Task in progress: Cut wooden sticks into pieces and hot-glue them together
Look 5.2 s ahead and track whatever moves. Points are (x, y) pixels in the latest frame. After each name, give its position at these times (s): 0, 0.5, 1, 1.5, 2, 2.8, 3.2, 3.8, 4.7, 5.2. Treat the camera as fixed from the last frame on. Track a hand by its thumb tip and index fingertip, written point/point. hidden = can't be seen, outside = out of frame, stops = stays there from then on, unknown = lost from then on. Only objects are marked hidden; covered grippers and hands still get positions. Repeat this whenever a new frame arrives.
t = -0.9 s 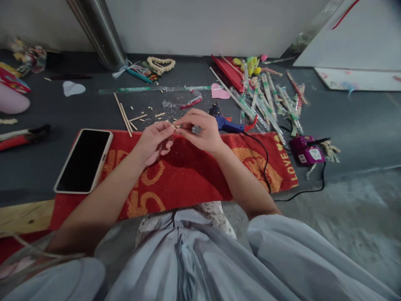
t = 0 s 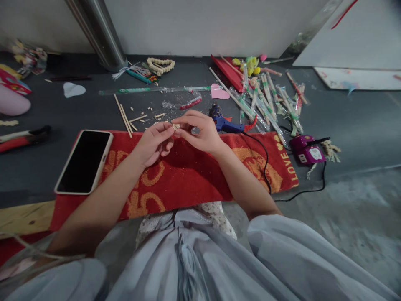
small glued cluster of wooden pieces: (175, 126) (184, 114) (195, 103) (190, 108) (183, 116) (174, 126) (174, 126) (174, 125) (174, 125) (171, 123)
left hand: (180, 128)/(173, 130) (173, 125)/(173, 125) (174, 128)/(168, 130) (172, 125)/(169, 124) (169, 122)/(164, 123) (178, 128)/(174, 132) (179, 129)/(175, 133) (178, 128)/(173, 130) (179, 128)/(173, 130) (176, 125)/(169, 125)
right hand: (175, 131)/(171, 127) (185, 116)/(181, 113) (196, 106)/(192, 104) (190, 110)/(188, 108) (184, 118)/(181, 115) (176, 128)/(171, 125) (178, 128)/(173, 127) (178, 127)/(175, 127) (179, 127)/(174, 127) (185, 122)/(184, 126)

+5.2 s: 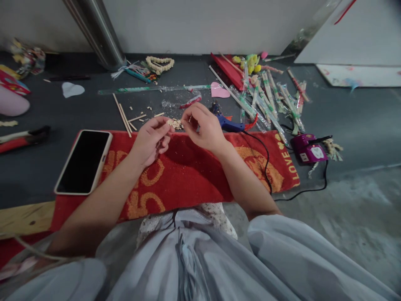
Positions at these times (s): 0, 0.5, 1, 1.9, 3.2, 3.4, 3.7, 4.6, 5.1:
small glued cluster of wooden pieces: (170, 122) (171, 123) (174, 126) stops
left hand: (176, 125)/(169, 124) (176, 125)/(170, 125) (179, 128)/(174, 128) (180, 131)/(173, 131) (179, 130)/(175, 132) (177, 134)/(175, 134) (178, 131)/(175, 130) (175, 128)/(177, 130) (178, 128)/(175, 135)
right hand: (184, 121)/(183, 125) (181, 118)/(191, 128) (175, 130)/(172, 124) (175, 130)/(174, 127) (179, 127)/(176, 132) (181, 130)/(178, 136) (187, 120)/(184, 124) (191, 118)/(185, 117) (181, 127)/(177, 131)

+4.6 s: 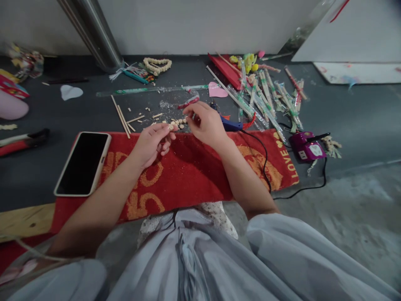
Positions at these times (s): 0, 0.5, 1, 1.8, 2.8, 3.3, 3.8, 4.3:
left hand: (173, 128)/(175, 130) (175, 128)/(173, 136) (177, 128)/(176, 132) (177, 136)/(174, 133) (169, 132)/(171, 129) stops
right hand: (188, 118)/(183, 117) (179, 127)/(176, 132) (194, 113)/(189, 119) (179, 126)/(172, 128) (173, 131)/(173, 129) stops

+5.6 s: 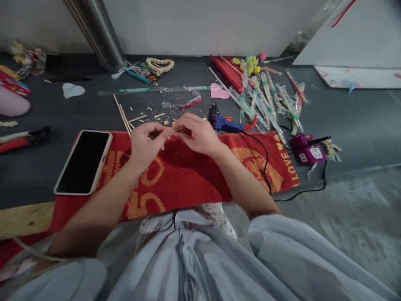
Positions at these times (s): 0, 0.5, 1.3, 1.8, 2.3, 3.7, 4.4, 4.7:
left hand: (172, 129)/(169, 134) (165, 122)/(165, 128) (169, 126)/(166, 130) (162, 122)/(161, 125) (174, 131)/(167, 127) (177, 128)/(172, 130) (176, 124)/(172, 132) (177, 124)/(172, 135)

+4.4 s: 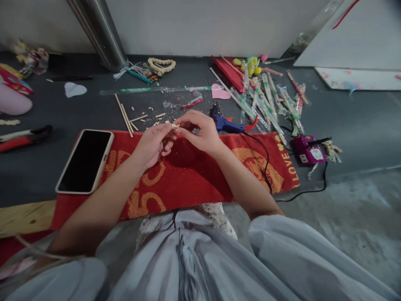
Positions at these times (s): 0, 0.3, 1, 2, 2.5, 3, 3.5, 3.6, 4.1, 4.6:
left hand: (178, 124)/(174, 131) (179, 124)/(174, 134) (180, 126)/(175, 136) (180, 128)/(175, 131) (178, 126)/(176, 133) (179, 126)/(173, 131) (181, 132)/(175, 131) (181, 131)/(176, 131) (178, 127)/(173, 132) (171, 123)/(171, 131)
right hand: (174, 130)/(173, 127) (174, 133)/(172, 127) (175, 132)/(174, 130) (181, 129)/(180, 133) (191, 122)/(191, 126) (178, 125)/(181, 129) (181, 129)/(182, 132) (182, 131)/(183, 133) (191, 121)/(190, 124) (186, 121)/(190, 129)

